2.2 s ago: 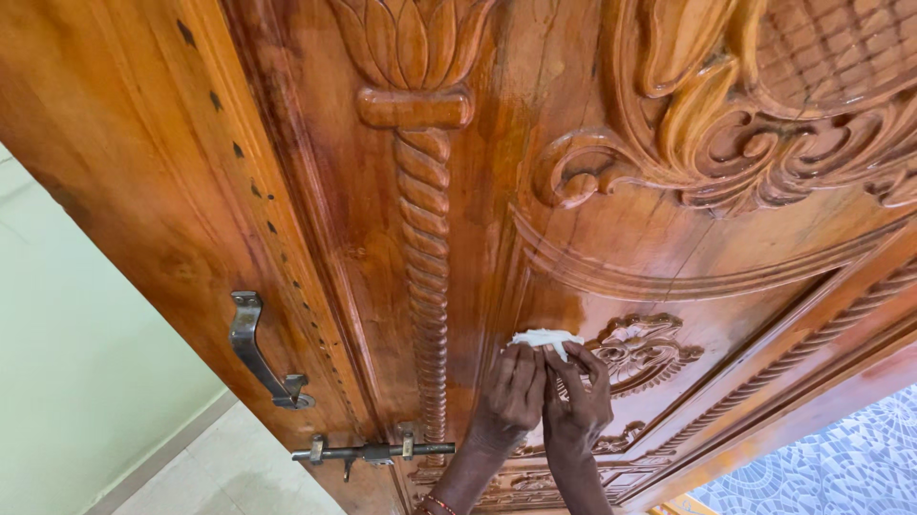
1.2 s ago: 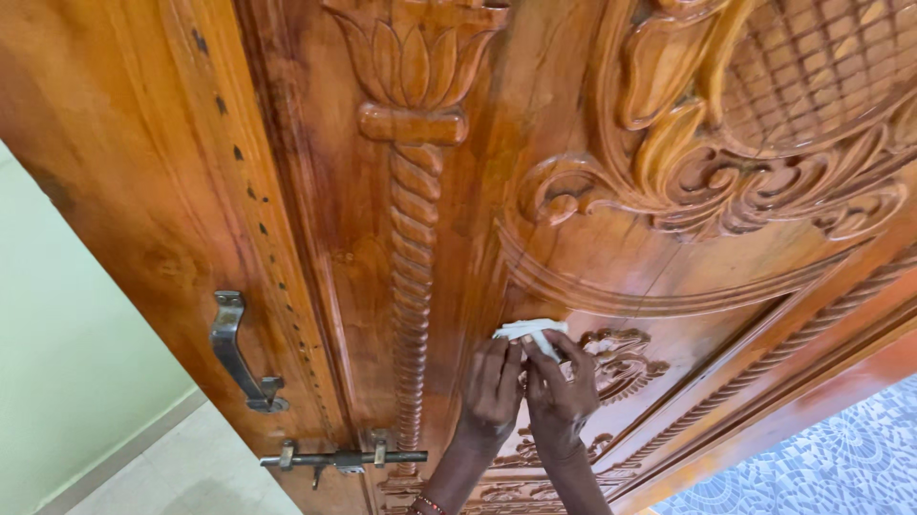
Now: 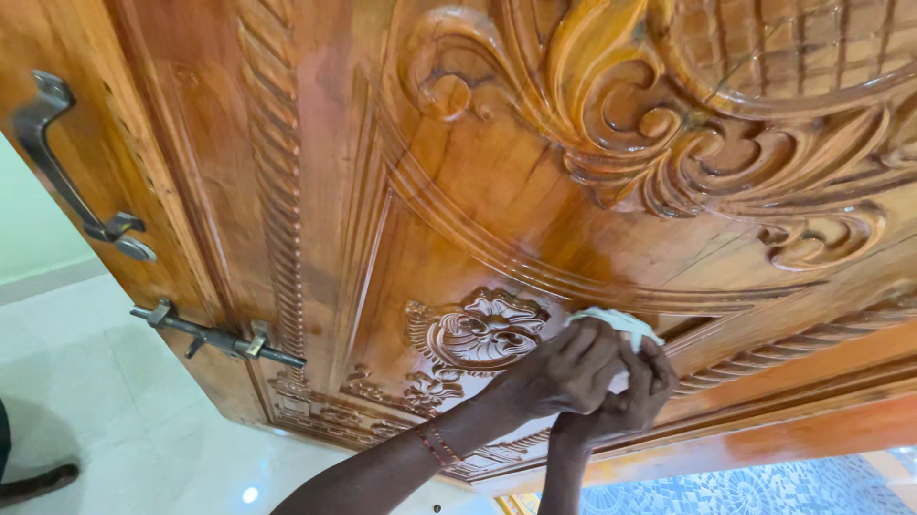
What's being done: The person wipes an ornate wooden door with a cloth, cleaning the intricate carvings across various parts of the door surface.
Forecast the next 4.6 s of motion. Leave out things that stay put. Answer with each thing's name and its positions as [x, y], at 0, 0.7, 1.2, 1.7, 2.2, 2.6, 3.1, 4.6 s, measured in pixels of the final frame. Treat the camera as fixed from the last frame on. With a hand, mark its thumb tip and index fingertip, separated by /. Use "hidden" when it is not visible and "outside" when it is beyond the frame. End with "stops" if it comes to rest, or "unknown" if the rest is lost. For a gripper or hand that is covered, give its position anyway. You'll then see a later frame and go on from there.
white cloth: [618, 325] [585, 335] [597, 325] [670, 341] [635, 370] [592, 371] [563, 357] [479, 362]
left hand: [596, 365]/[599, 342] [574, 377]/[577, 357] [584, 362]/[582, 347] [656, 379]/[649, 365] [627, 399]/[624, 383] [584, 398]/[587, 383] [546, 386]/[552, 371] [470, 384]/[470, 376]
right hand: [604, 356]/[619, 344] [572, 357]/[588, 353] [586, 343]/[604, 343] [658, 367]/[677, 365] [625, 385]/[641, 383] [590, 387]/[603, 385] [546, 371]/[567, 366] [469, 371]/[488, 368]

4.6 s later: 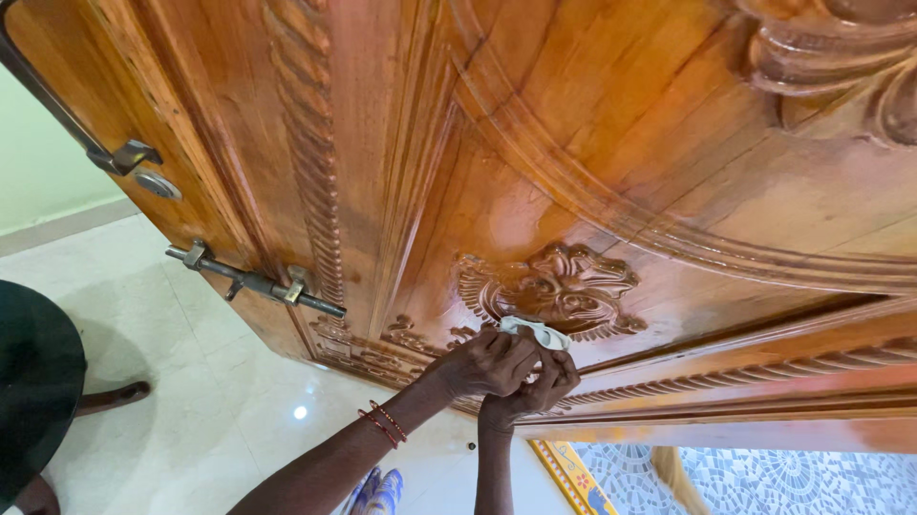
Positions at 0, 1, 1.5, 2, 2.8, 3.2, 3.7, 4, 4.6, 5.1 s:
white cloth: [536, 333] [531, 301] [526, 288] [488, 269] [434, 276] [428, 288] [483, 197] [415, 224] [455, 223] [616, 264]
left hand: [524, 357]/[525, 348] [509, 328]/[505, 316] [499, 323]/[497, 307] [460, 305]/[457, 291] [403, 305]/[403, 292] [413, 309]/[411, 303] [457, 241]/[454, 231] [386, 272]/[378, 257] [431, 281]/[430, 248] [579, 320]/[578, 285]
right hand: [523, 343]/[546, 341] [511, 327]/[533, 317] [505, 308]/[527, 305] [471, 293]/[495, 290] [413, 296]/[429, 290] [413, 322]/[432, 307] [454, 236]/[478, 220] [402, 262]/[420, 245] [451, 281]/[451, 245] [581, 309]/[613, 294]

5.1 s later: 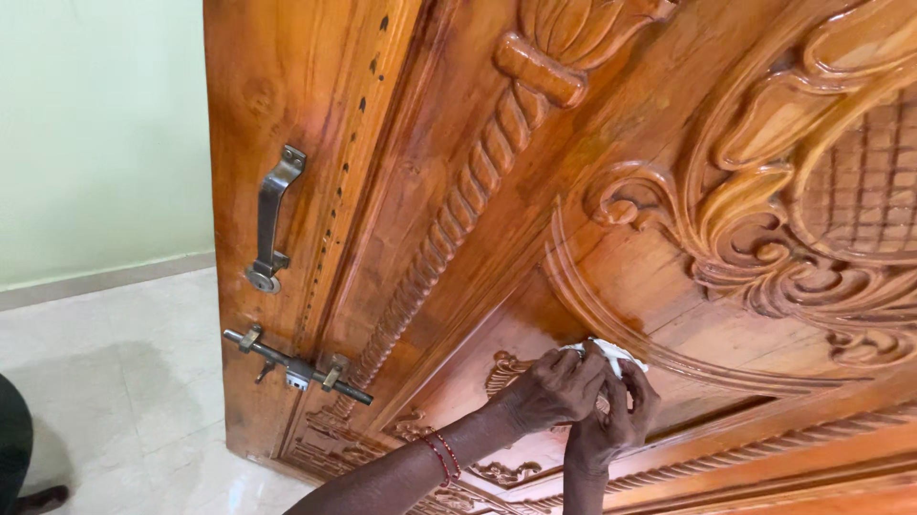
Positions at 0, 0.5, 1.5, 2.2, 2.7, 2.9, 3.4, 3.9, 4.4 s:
white cloth: [609, 352] [666, 371] [670, 391] [560, 294] [479, 300] [494, 286] [482, 289] [466, 297] [456, 277]
left hand: [592, 382]/[591, 363] [647, 398]/[632, 391] [656, 420]/[650, 418] [532, 333]/[532, 316] [456, 322]/[454, 307] [474, 306]/[472, 294] [462, 313]/[463, 299] [451, 318]/[451, 305] [439, 304]/[439, 286]
right hand: [589, 376]/[609, 368] [651, 389]/[657, 385] [662, 394]/[656, 400] [540, 317]/[559, 306] [459, 321]/[478, 313] [474, 305]/[488, 295] [465, 309]/[476, 299] [450, 320]/[463, 309] [439, 301]/[451, 286]

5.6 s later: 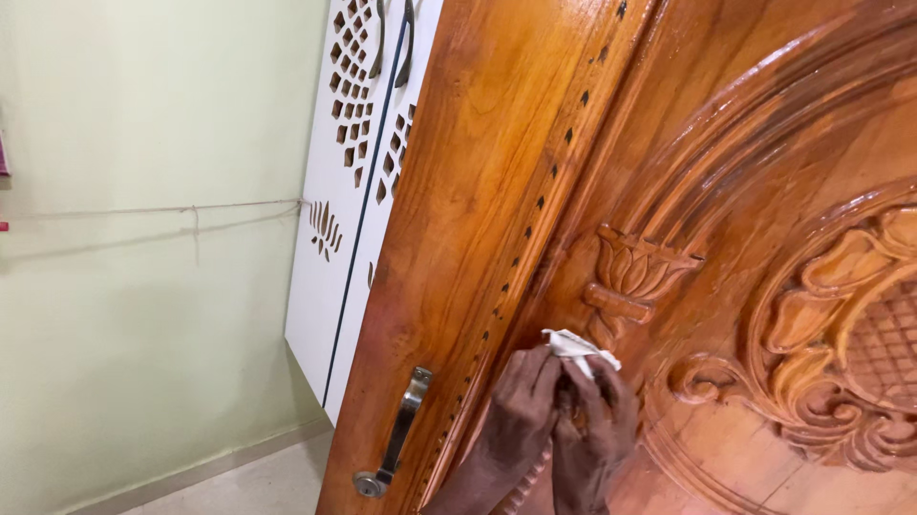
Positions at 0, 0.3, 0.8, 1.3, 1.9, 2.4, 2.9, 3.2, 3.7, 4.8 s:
white cloth: [579, 348] [579, 341] [569, 353] [644, 336] [680, 266] [632, 233] [593, 214] [577, 253] [622, 220] [701, 264]
left hand: [559, 384]/[555, 358] [552, 376]/[555, 354] [547, 392]/[550, 370] [613, 367]/[622, 338] [647, 310]/[648, 300] [595, 278]/[604, 266] [561, 253]/[569, 239] [546, 282]/[551, 273] [593, 263]/[600, 239] [678, 288]/[682, 270]
right hand: [565, 387]/[578, 366] [565, 383]/[575, 357] [556, 400]/[566, 369] [631, 364]/[643, 341] [667, 302]/[684, 285] [618, 273]/[638, 250] [580, 261]/[595, 227] [559, 295]/[573, 265] [612, 257]/[620, 230] [658, 290]/[701, 272]

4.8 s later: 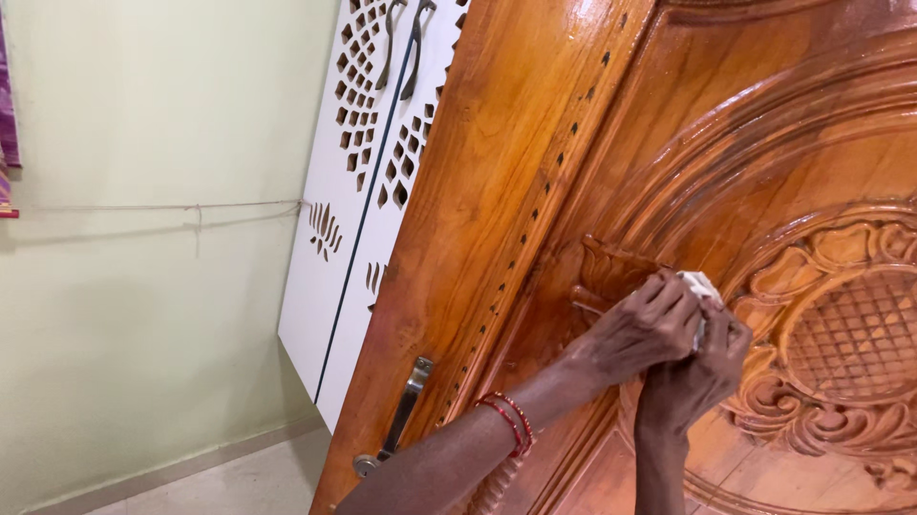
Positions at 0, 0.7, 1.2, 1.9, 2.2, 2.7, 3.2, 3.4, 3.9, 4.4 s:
white cloth: [698, 289] [617, 324] [569, 319] [508, 338] [533, 305] [517, 322] [505, 344] [512, 356] [540, 357] [528, 390]
left hand: [677, 309]/[681, 294] [594, 349]/[597, 335] [548, 349]/[551, 337] [498, 365]/[498, 343] [512, 339]/[513, 315] [499, 357]/[499, 331] [486, 377]/[483, 358] [506, 382]/[500, 364] [538, 388]/[538, 370] [529, 422]/[528, 403]
right hand: [659, 311]/[698, 296] [594, 353]/[619, 329] [554, 354]/[568, 328] [500, 372]/[503, 340] [516, 340]/[527, 315] [506, 359]/[514, 334] [497, 386]/[498, 357] [510, 388]/[510, 365] [518, 384]/[540, 369] [512, 410]/[535, 400]

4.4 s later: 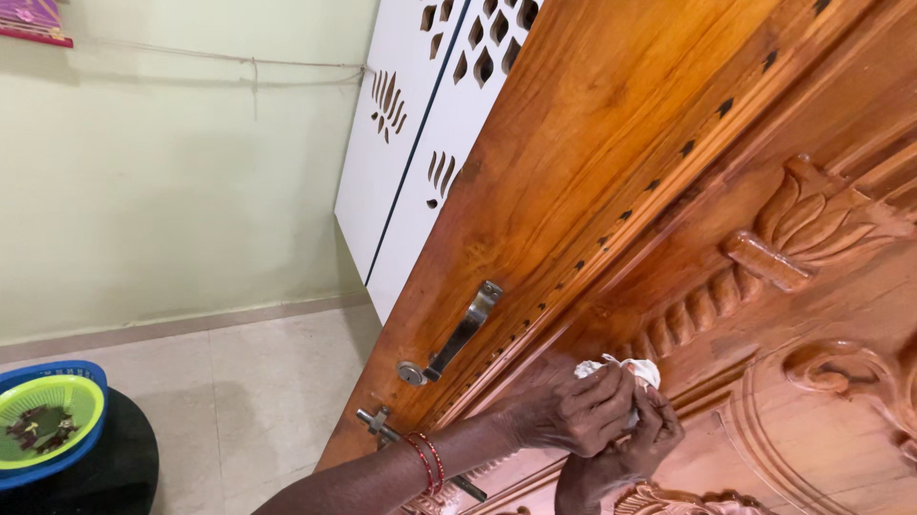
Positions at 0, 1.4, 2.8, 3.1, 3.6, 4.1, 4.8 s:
white cloth: [629, 372] [570, 337] [584, 366] [685, 339] [614, 388] [587, 371] [559, 357]
left hand: [623, 411]/[628, 389] [557, 373]/[566, 348] [581, 401]/[584, 385] [659, 389]/[658, 373] [599, 412]/[602, 402] [561, 403]/[562, 386] [543, 384]/[534, 374]
right hand: [600, 389]/[634, 386] [548, 358]/[568, 346] [572, 383]/[599, 386] [664, 337]/[670, 335] [608, 394]/[612, 389] [565, 383]/[586, 387] [544, 366]/[554, 367]

